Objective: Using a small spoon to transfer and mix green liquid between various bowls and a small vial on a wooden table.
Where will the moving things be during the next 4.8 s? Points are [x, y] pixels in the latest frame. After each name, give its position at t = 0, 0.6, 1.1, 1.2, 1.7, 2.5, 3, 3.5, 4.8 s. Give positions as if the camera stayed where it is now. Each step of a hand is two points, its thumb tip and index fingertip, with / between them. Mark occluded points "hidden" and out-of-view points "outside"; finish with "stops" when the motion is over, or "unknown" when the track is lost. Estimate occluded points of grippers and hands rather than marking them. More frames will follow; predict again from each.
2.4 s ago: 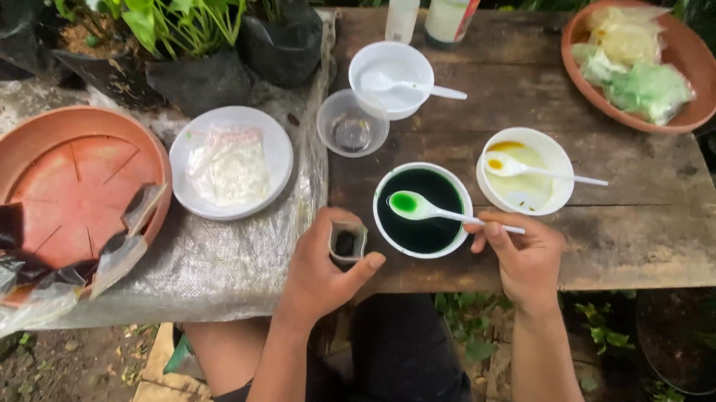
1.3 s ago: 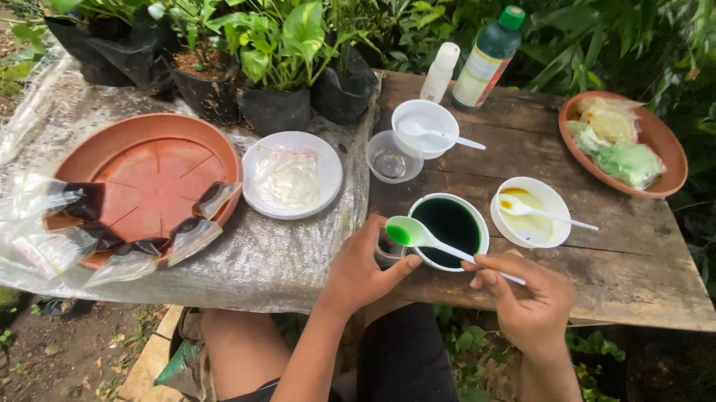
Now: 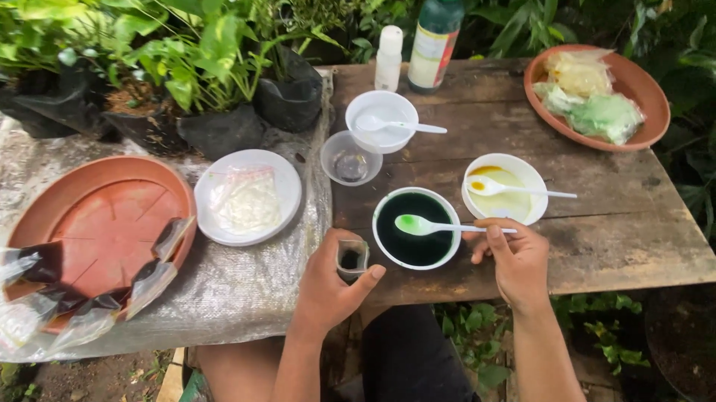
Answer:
white plastic spoon: [445, 227] [444, 229] [444, 227] [444, 226] [444, 228] [440, 234] [399, 262] [445, 227] [439, 238]
right hand: [488, 224]/[475, 226] [484, 226]/[470, 228] [483, 228]/[470, 226] [483, 228]/[469, 226] [482, 228]/[469, 226] [489, 241]/[473, 236] [446, 281]/[430, 273] [491, 229]/[476, 228] [480, 232]/[465, 236]

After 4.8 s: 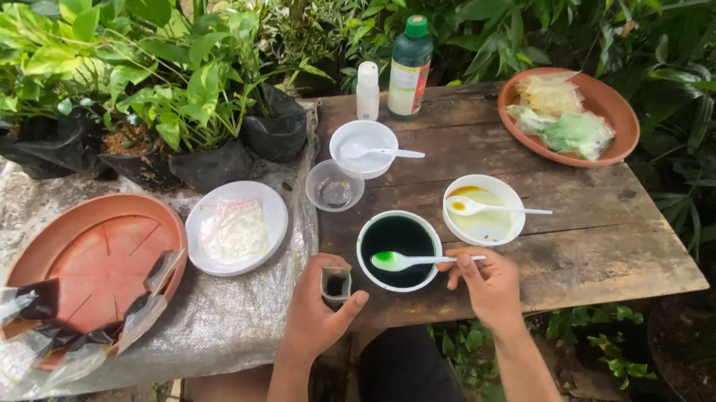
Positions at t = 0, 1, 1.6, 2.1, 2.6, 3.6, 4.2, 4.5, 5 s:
white plastic spoon: [421, 260] [421, 256] [422, 250] [395, 274] [388, 287] [423, 257] [424, 258] [423, 256] [399, 271]
right hand: [459, 253]/[447, 257] [457, 255]/[447, 255] [462, 252]/[449, 251] [442, 292]/[431, 279] [437, 304]/[421, 296] [463, 252]/[449, 254] [465, 253]/[449, 253] [467, 255]/[452, 254] [444, 282]/[433, 273]

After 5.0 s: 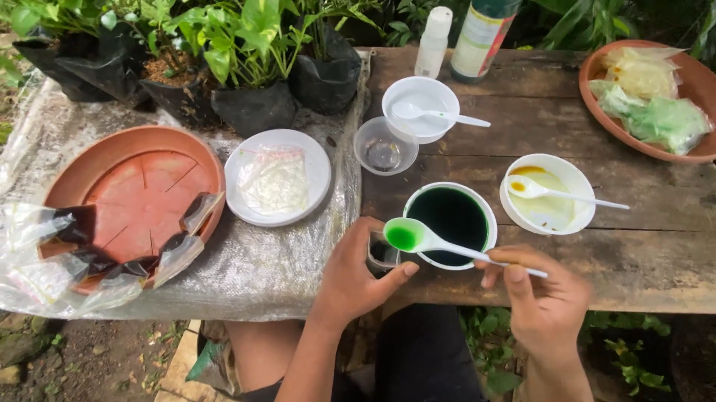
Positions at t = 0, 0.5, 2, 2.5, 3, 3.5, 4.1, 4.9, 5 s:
white plastic spoon: [452, 248] [459, 247] [470, 224] stops
right hand: [507, 268]/[491, 256] [519, 268]/[498, 258] [514, 237]/[498, 238] [512, 235]/[493, 234] stops

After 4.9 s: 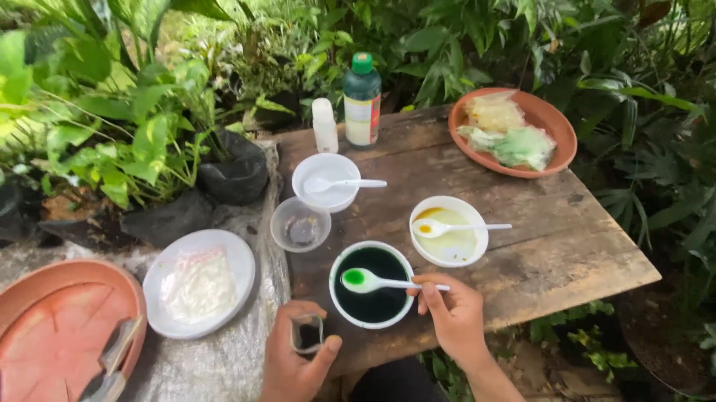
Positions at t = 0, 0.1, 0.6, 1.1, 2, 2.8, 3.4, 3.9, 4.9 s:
white plastic spoon: [389, 284] [388, 280] [388, 284] [393, 283] [390, 281] [388, 285] [389, 285] [391, 287] [352, 327]
right hand: [425, 283]/[411, 281] [426, 281]/[411, 282] [425, 281]/[412, 282] [432, 284]/[422, 290] [427, 284]/[417, 281] [423, 286]/[414, 284] [424, 286]/[414, 284] [432, 288]/[422, 283] [398, 340]/[387, 328]

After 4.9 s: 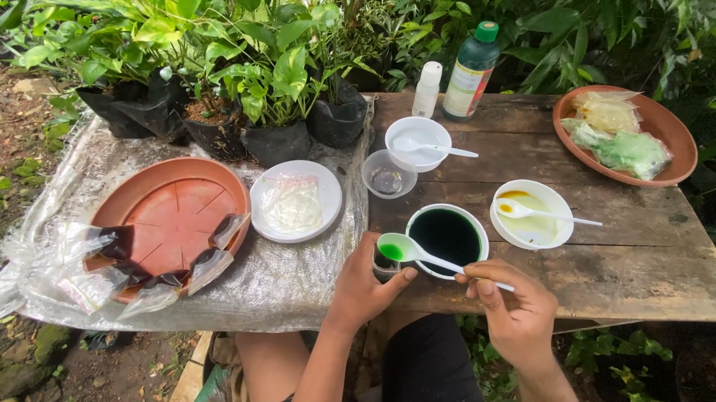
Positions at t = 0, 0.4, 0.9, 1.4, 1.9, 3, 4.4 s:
white plastic spoon: [434, 260] [428, 271] [470, 235] [466, 246] stops
right hand: [477, 280]/[466, 270] [472, 294]/[454, 289] [519, 245]/[502, 239] [511, 246]/[494, 245] [506, 245]/[489, 243] [514, 248]/[496, 243] [514, 254]/[496, 253]

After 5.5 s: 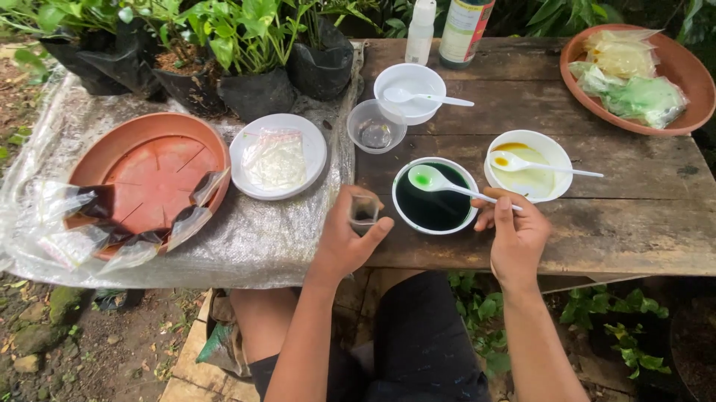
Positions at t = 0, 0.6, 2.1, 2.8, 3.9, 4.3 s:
white plastic spoon: [456, 189] [451, 193] [450, 202] [452, 202] [453, 194] [453, 196]

